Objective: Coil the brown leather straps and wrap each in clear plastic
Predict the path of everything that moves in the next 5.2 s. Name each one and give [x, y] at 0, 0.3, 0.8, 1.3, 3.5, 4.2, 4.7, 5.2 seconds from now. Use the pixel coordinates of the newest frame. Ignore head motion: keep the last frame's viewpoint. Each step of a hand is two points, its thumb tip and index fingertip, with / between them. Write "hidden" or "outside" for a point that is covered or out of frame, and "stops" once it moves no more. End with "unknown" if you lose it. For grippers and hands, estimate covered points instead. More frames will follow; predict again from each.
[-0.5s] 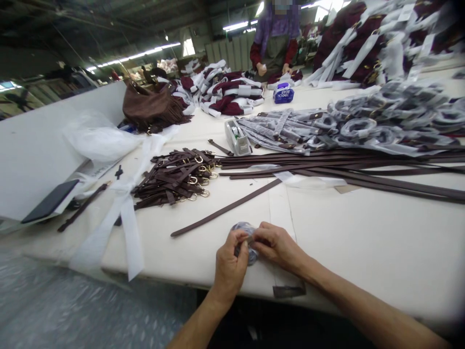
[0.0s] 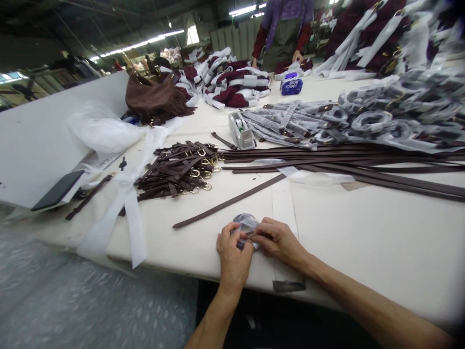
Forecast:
coiled strap wrapped in clear plastic: [246, 231] [245, 230] [246, 230] [247, 229] hidden [183, 196] [192, 204] [190, 213]
left hand: [247, 242]/[250, 239] [251, 243]/[254, 240] [251, 245]/[259, 244] [254, 251]/[258, 248] unknown
right hand: [255, 238]/[257, 244] [260, 238]/[257, 240] [265, 243]/[262, 247] [266, 247]/[260, 245] [231, 134]/[235, 141] [181, 203]/[204, 204] [194, 215]/[209, 216] [191, 220]/[199, 207]

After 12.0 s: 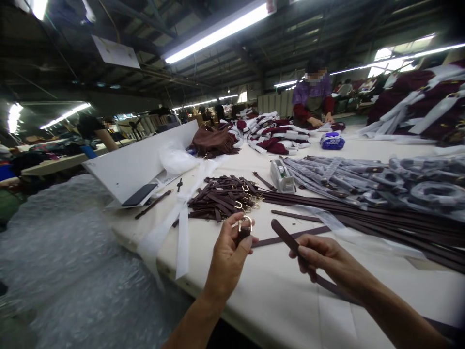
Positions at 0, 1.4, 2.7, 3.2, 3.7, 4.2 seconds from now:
long brown leather strap: [338, 292] [378, 278] [385, 289] [372, 265] [382, 257] [394, 261]
short brown strap with gold buckle: [243, 234] [271, 277] [271, 271] [276, 258] [246, 255] [256, 245]
left hand: [252, 236]/[245, 219] [284, 261]/[282, 271] [282, 261]/[281, 266] [286, 259]/[283, 259] [283, 259]/[280, 245] [297, 259]/[288, 241]
right hand: [296, 250]/[293, 260] [293, 228]/[271, 216] [295, 256]/[282, 257] [293, 268]/[283, 250] [294, 264]/[283, 254] [287, 242]/[283, 248]

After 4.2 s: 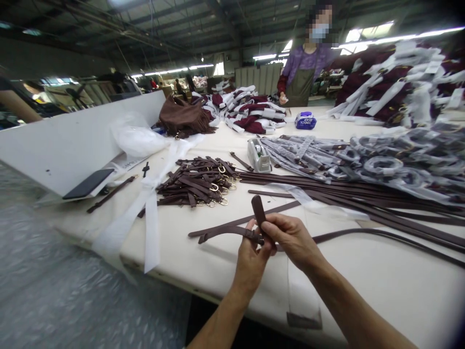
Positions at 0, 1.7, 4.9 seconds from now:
long brown leather strap: [356, 231] [311, 302] hidden
left hand: [269, 238]/[262, 221] [258, 251]/[266, 247] [150, 197]/[156, 202]
right hand: [260, 224]/[256, 230] [255, 237]/[258, 245] unknown

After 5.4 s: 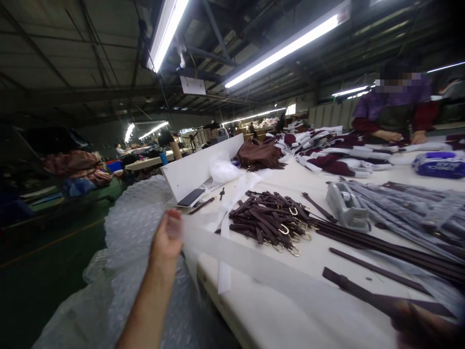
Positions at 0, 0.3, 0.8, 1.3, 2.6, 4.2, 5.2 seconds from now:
long brown leather strap: hidden [420, 326] outside outside outside hidden hidden
short brown strap with gold buckle: hidden [326, 293] [289, 279] [307, 281] [318, 267] outside outside
long clear plastic sleeve: [243, 260] [260, 279] outside outside outside outside outside

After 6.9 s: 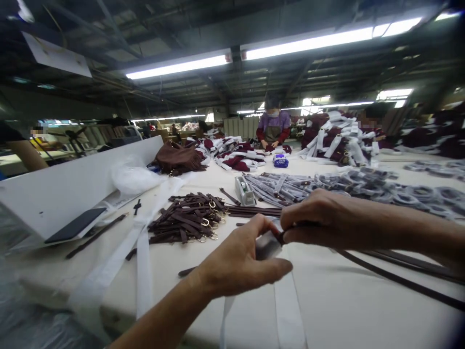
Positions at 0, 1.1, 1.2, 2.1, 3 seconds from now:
long brown leather strap: [385, 274] [375, 265] [377, 267] [398, 270] [434, 215]
short brown strap with gold buckle: [265, 248] [274, 220] [276, 222] [275, 242] [276, 184]
long clear plastic sleeve: [264, 248] [269, 226] [269, 229] [278, 244] [249, 251]
left hand: [293, 269]/[282, 242] [279, 198]/[275, 208] [279, 202]/[276, 211] [291, 216]/[287, 227] [294, 157]/[285, 172]
right hand: [288, 238]/[292, 244] [315, 190]/[309, 196] [316, 190]/[310, 198] [319, 219]/[313, 221] [350, 143]/[347, 160]

